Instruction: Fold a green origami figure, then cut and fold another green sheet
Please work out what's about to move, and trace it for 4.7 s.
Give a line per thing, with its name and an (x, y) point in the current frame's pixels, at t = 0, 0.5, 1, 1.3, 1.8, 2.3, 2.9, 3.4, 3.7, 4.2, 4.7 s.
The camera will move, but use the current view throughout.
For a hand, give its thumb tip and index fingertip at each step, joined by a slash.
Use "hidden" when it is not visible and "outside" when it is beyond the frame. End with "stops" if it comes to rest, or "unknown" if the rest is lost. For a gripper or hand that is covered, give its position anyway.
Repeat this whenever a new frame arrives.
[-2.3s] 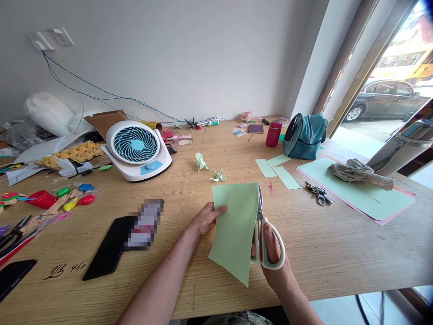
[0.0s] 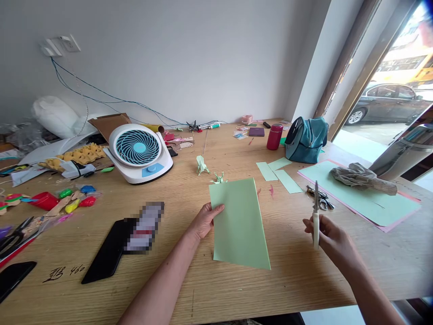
white-handled scissors: (316, 218) (286, 198) (281, 189) (287, 184) (291, 186) (294, 185) (289, 187) (285, 191) stops
light green paper sheet: (239, 223) (236, 238) (231, 227) (243, 195) (244, 195) (243, 196) (244, 197) (243, 200) (245, 198) (240, 199) (244, 197)
left hand: (226, 206)/(229, 205) (231, 213)/(237, 217) (235, 219)/(239, 223) (230, 220)/(237, 216) (233, 206)/(224, 212) (231, 205)/(222, 212) (228, 203)/(222, 206) (224, 200)/(219, 204) (220, 200)/(218, 203) (275, 225)/(269, 194) (273, 225)/(270, 212)
right hand: (302, 221)/(307, 227) (271, 207)/(273, 197) (264, 199)/(269, 194) (274, 194)/(280, 192) (277, 194)/(282, 194) (281, 192)/(284, 193) (277, 196)/(283, 194) (274, 199)/(278, 199) (275, 199)/(281, 200) (273, 200)/(277, 199) (279, 200)/(284, 200)

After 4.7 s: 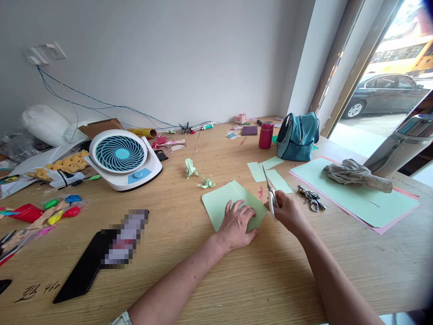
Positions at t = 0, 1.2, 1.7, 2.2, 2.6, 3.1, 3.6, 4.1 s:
white-handled scissors: (271, 192) (319, 180) (320, 185) (276, 190) (276, 190) (265, 198) (259, 201) (258, 201)
light green paper sheet: (230, 201) (288, 185) (273, 207) (235, 192) (236, 194) (209, 168) (203, 166) (203, 165)
left hand: (259, 232)/(257, 217) (249, 211)/(253, 213) (250, 208)/(253, 210) (229, 194)/(228, 189) (233, 196)/(233, 192) (197, 170)/(203, 165) (190, 168)/(199, 162) (188, 168)/(198, 161)
right hand: (265, 204)/(271, 203) (290, 187)/(301, 186) (297, 196)/(299, 194) (267, 203)/(271, 199) (266, 200)/(271, 199) (257, 204)/(265, 207) (254, 208)/(265, 211) (253, 208)/(262, 210)

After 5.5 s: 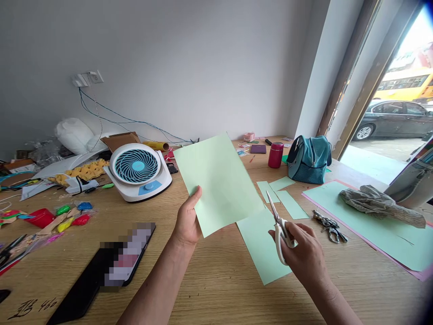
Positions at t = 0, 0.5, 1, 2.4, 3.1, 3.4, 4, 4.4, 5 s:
white-handled scissors: (279, 225) (278, 228) (272, 228) hidden (326, 212) (314, 218) (292, 230) (269, 249) (265, 258)
light green paper sheet: (219, 183) (222, 188) (216, 183) (300, 265) (289, 248) (288, 247) (254, 273) (253, 288) (241, 289)
left hand: (202, 185)/(214, 180) (205, 189)/(214, 185) (200, 185)/(211, 180) (263, 249)/(286, 253) (254, 244)/(292, 252) (239, 239)/(282, 234) (243, 223)/(240, 231) (242, 223)/(230, 240) (237, 223)/(219, 233)

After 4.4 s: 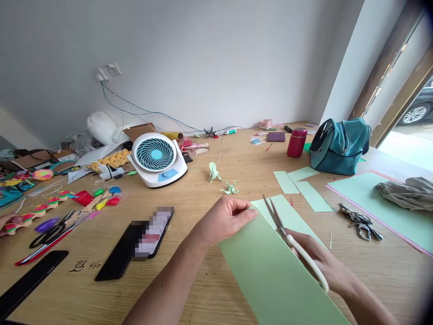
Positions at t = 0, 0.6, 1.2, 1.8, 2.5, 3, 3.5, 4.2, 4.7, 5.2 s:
white-handled scissors: (288, 239) (282, 248) (281, 250) (280, 249) (280, 249) (280, 247) (280, 240) (280, 245) stops
light green paper sheet: (271, 275) (257, 274) (252, 275) (252, 272) (251, 272) (251, 272) (251, 270) (253, 267) (251, 268) (249, 268)
left hand: (259, 211)/(246, 227) (253, 211)/(234, 219) (247, 213)/(231, 217) (247, 213)/(230, 216) (245, 213)/(230, 216) (245, 212)/(229, 214) (248, 208)/(230, 214) (253, 211)/(238, 222) (252, 212)/(237, 222) (252, 212)/(233, 217)
right hand: (283, 245)/(284, 256) (273, 257)/(289, 270) (271, 263)/(289, 275) (270, 265)/(289, 274) (272, 263)/(290, 275) (272, 256)/(293, 267) (272, 246)/(291, 262) (272, 256)/(292, 267) stops

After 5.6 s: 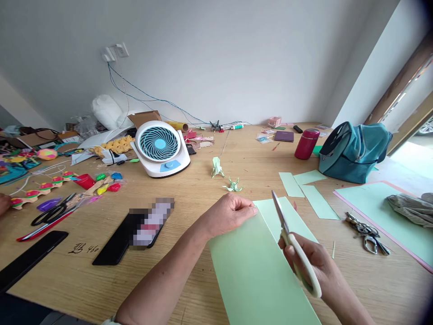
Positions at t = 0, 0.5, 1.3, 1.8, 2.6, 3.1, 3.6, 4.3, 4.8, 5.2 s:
white-handled scissors: (290, 239) (340, 230) (357, 237) (364, 242) stops
light green paper sheet: (255, 274) (259, 256) (257, 235) (259, 215) (235, 264) (224, 262) (226, 261) (227, 255) (232, 255) (232, 256)
light green paper sheet: (292, 223) (292, 223) (292, 223) (292, 223) (292, 223) (292, 223) (305, 230) stops
left hand: (258, 211)/(237, 216) (254, 198)/(240, 210) (247, 188)/(241, 199) (236, 176)/(228, 191) (178, 258)/(198, 257) outside/(251, 287) (242, 308)/(250, 292) (238, 273)/(233, 282) (243, 258)/(234, 262) (238, 253)/(229, 255)
right hand: (282, 247)/(289, 260) (334, 233)/(345, 243) (354, 242)/(366, 247) (294, 239)/(288, 234) (283, 263)/(259, 255) (267, 290)/(256, 285) (297, 288)/(288, 252) (272, 284)/(269, 286) (270, 279)/(272, 288) (268, 273)/(274, 287)

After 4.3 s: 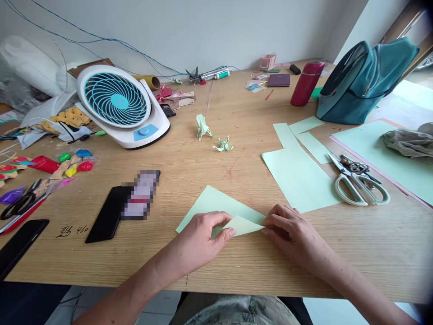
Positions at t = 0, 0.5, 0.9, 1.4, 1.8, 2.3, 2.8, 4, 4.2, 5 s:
light green paper sheet: (222, 213) (227, 212) (227, 213) (223, 209) (221, 209) (221, 209) (221, 219) (220, 222) (219, 222) (210, 225)
left hand: (234, 227)/(230, 235) (238, 213)/(229, 218) (233, 209)/(224, 212) (229, 203)/(222, 206) (227, 203)/(224, 205) (238, 207)/(235, 199) (245, 227)/(235, 204) (243, 222)/(235, 217) (243, 219)/(234, 215) (236, 213)/(227, 212)
right hand: (267, 228)/(264, 230) (265, 225)/(267, 231) (263, 221)/(269, 230) (258, 215)/(270, 226) (256, 214)/(270, 226) (255, 213)/(270, 226) (256, 215)/(269, 226) (263, 226)/(266, 232) (266, 224)/(266, 229) (249, 212)/(252, 217)

